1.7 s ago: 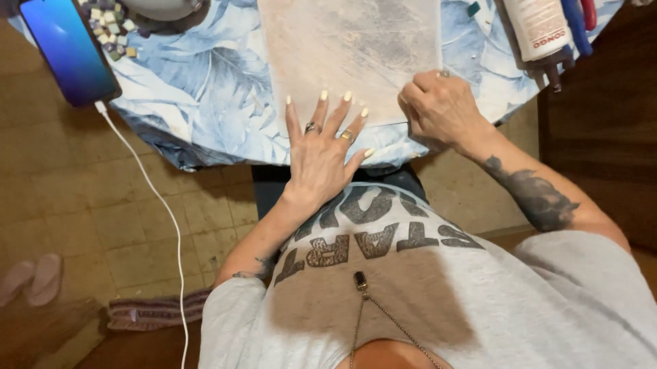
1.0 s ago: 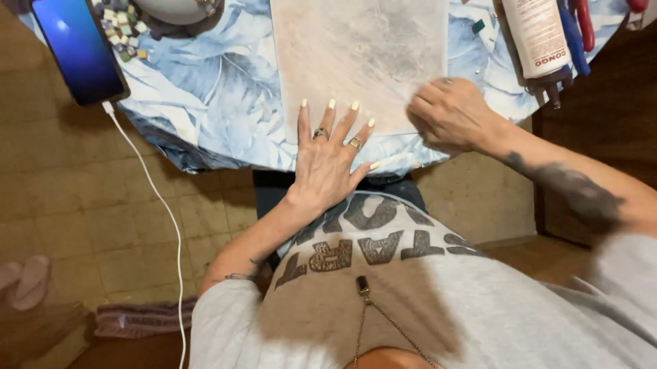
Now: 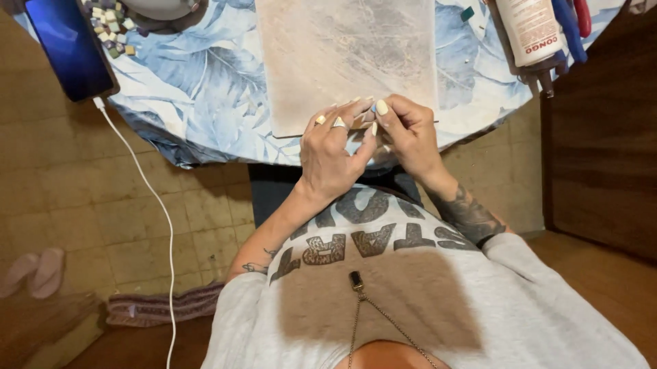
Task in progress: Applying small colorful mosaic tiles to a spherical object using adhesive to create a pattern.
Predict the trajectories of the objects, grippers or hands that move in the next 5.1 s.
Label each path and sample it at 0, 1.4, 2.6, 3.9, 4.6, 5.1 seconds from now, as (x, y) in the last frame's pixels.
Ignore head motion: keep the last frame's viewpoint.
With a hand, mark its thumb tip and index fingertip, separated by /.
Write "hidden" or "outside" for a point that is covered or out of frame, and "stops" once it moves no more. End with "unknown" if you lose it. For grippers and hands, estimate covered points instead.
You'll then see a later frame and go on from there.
small light blue tile: (374, 108) (370, 120) hidden hidden (380, 100) (383, 99)
left hand: (371, 131)/(369, 104) (366, 129)/(369, 118) (357, 153)/(354, 113) (361, 155)/(354, 112) (374, 125)/(377, 98) (377, 117)/(381, 93)

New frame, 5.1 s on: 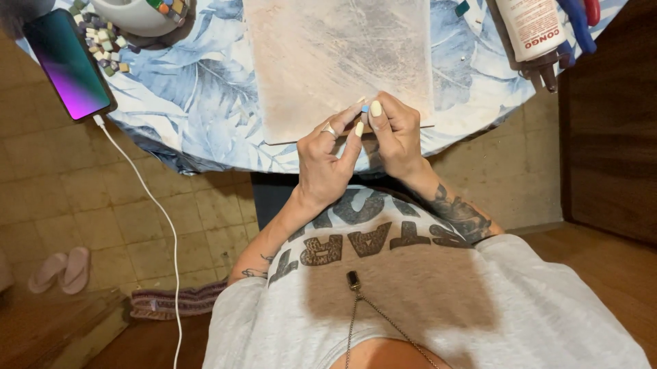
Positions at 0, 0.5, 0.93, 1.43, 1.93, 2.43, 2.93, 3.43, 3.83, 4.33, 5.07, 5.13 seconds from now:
round gray pot with colorful mosaic tiles: (142, 14) (142, 14) (142, 14) (150, 12) (178, 11) (317, 30) (312, 44) (306, 38) (304, 42) stops
white glue bottle with brown nozzle: (531, 31) (531, 31) (531, 31) (531, 31) (531, 31) (531, 31) (531, 31) outside outside (348, 6) (410, 4) (412, 4)
left hand: (358, 127)/(362, 103) (363, 137)/(363, 111) (305, 125)/(293, 129) (114, 13)/(127, 6) outside outside/(262, 41) (231, 8)/(279, 24) (216, 2)/(274, 28) (212, 13)/(272, 31) (209, 14)/(277, 22) (217, 19)/(277, 27) (214, 18)/(278, 26)
right hand: (373, 105)/(365, 125) (366, 108)/(371, 109) (389, 98)/(390, 96) (426, 98)/(426, 92) (443, 90)/(444, 85) (442, 87)/(440, 87) (502, 19)/outside (485, 22)/outside (454, 26)/outside (435, 36)/(540, 10) (456, 22)/(563, 34) (459, 21)/(561, 38)

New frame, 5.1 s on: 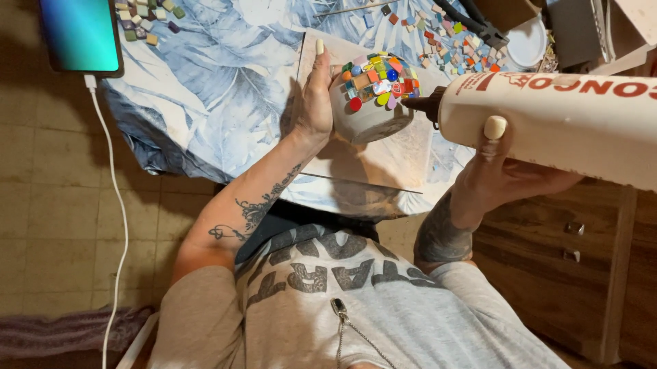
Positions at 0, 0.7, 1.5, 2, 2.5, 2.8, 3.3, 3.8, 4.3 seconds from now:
white glue bottle with brown nozzle: (549, 121) (575, 89) (572, 113) (563, 114) (561, 117) (559, 120) (566, 125) (584, 114) (532, 90)
right hand: (510, 131)/(586, 168) (546, 113)/(599, 69) (502, 125)/(605, 114) (493, 122)/(602, 115) (489, 121)/(603, 117) (493, 122)/(600, 123) (503, 128)/(603, 133) (543, 130)/(616, 102) (557, 105)/(517, 70)

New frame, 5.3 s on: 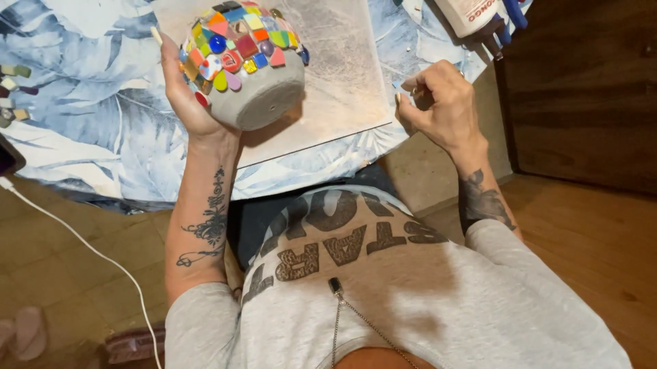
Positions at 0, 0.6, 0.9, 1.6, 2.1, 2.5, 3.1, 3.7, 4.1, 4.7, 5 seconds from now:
round gray pot with colorful mosaic tiles: (244, 65) (245, 70) (252, 78) (253, 80) (257, 79) stops
small light blue tile: (397, 86) (370, 81) (283, 110) (254, 107) (256, 106) (259, 109) (257, 111) (257, 111) (245, 110) stops
left hand: (163, 42)/(209, 9) (165, 42)/(202, 9) (163, 48)/(219, 31) (166, 49)/(234, 53) (172, 50)/(232, 59) (169, 52)/(242, 49) (168, 53)/(241, 45) (169, 51)/(232, 65) (173, 52)/(243, 50) (171, 51)/(233, 66) (173, 53)/(236, 66)
right hand: (403, 92)/(410, 89) (374, 77)/(380, 77) (283, 108)/(293, 94) (255, 107)/(261, 94) (263, 113)/(268, 93) (273, 100)/(253, 99) (254, 112)/(267, 96) (259, 112)/(265, 100) (243, 112)/(251, 96) (254, 109)/(256, 102) (254, 104)/(253, 103)

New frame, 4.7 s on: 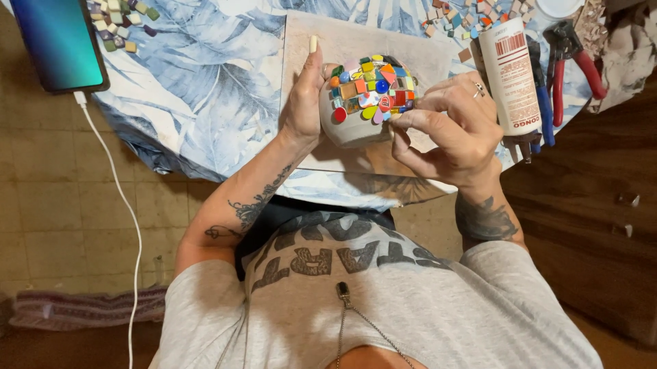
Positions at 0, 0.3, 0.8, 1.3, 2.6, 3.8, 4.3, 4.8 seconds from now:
small light blue tile: (387, 116) (387, 118) (389, 118) (389, 119) (389, 135) stops
right hand: (392, 121)/(399, 116) (393, 116)/(397, 115) (390, 119)/(397, 118) (392, 119)/(399, 120) (400, 149)/(394, 145) (399, 148)/(397, 142) (399, 147)/(398, 141) (408, 143)/(398, 140)

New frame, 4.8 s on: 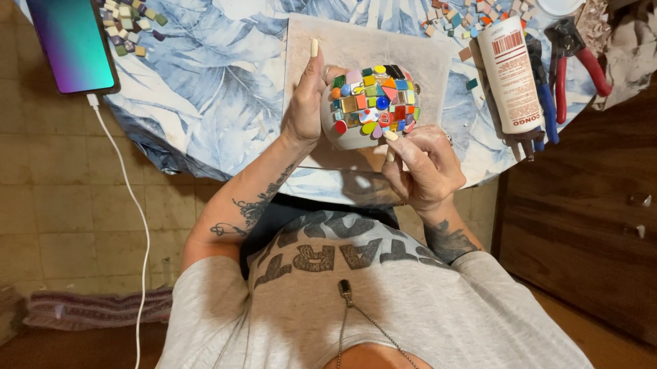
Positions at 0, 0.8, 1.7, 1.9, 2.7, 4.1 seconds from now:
round gray pot with colorful mosaic tiles: (371, 106) (371, 107) (371, 103) (372, 102) (364, 42) outside
small light blue tile: (386, 129) (386, 131) (393, 123) (394, 121) (371, 75) (323, 3)
left hand: (316, 55)/(364, 81) (315, 54)/(363, 84) (317, 50)/(339, 92) (318, 51)/(347, 89) outside/(308, 51) outside
right hand: (404, 140)/(394, 136) (401, 145)/(395, 142) (389, 179)/(404, 167) (402, 185)/(412, 158) outside/(561, 1) (412, 2)/(412, 43)

